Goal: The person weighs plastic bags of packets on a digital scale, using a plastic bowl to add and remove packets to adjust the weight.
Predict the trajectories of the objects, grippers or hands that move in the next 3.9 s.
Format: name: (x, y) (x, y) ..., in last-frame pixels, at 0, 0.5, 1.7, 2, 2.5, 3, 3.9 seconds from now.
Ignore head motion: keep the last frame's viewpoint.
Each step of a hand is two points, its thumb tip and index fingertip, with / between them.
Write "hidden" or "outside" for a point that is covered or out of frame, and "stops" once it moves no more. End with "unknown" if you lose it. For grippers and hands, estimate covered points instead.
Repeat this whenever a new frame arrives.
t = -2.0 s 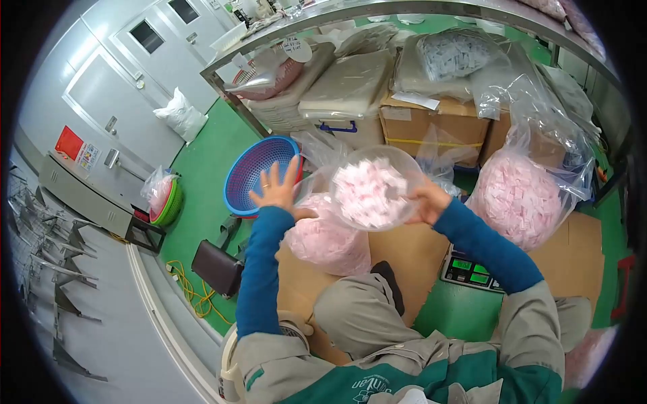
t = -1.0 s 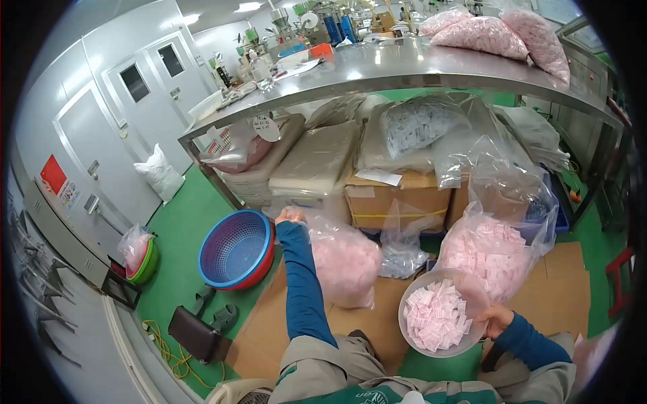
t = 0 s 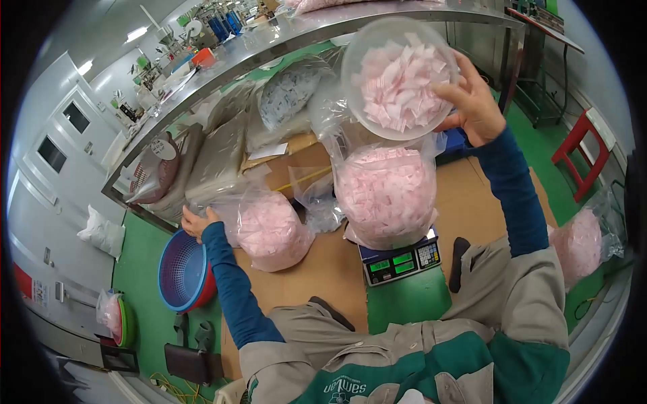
translucent plastic bowl: (399, 79) (402, 96) (404, 98) (406, 94) hidden hidden (399, 96)
left hand: (207, 210)/(183, 208) (290, 212)/(291, 205) (315, 234)/(315, 229) (314, 235)/(313, 230) (313, 236)/(312, 233) stops
right hand: (439, 87)/(441, 53) (437, 88)/(433, 71) (439, 90)/(437, 59) (442, 88)/(436, 63) (439, 80)/(433, 70) (440, 76)/(432, 65) (439, 75)/(427, 68)

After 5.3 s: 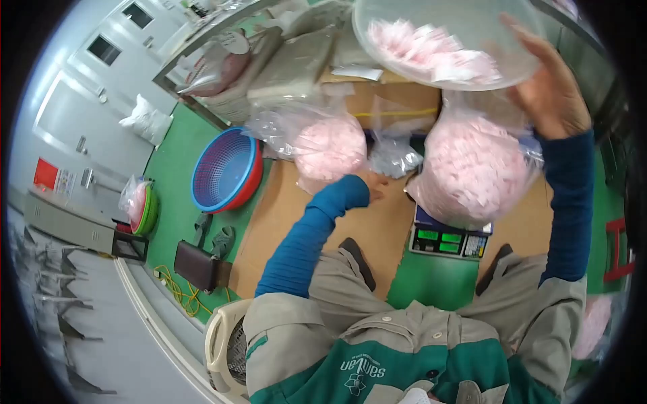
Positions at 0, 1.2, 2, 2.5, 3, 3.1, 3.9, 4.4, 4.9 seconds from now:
translucent plastic bowl: (448, 38) (363, 110) (363, 138) (372, 172) (350, 138) (358, 140) (260, 106) (300, 218) (324, 211)
left hand: (381, 198)/(385, 184) (316, 144)/(330, 101) (335, 151)/(336, 137) (351, 179)/(343, 156) (335, 160)/(325, 143) (339, 160)/(332, 142) (249, 135)/(255, 121) (292, 238)/(295, 231) (310, 226)/(308, 216)
right hand: (530, 39)/(504, 17) (431, 92)/(413, 65) (503, 111)/(498, 105) (299, 77)/(301, 73) (449, 129)/(438, 125) (458, 139)/(446, 126) (441, 129)/(426, 99) (317, 129)/(313, 126) (338, 143)/(334, 138)

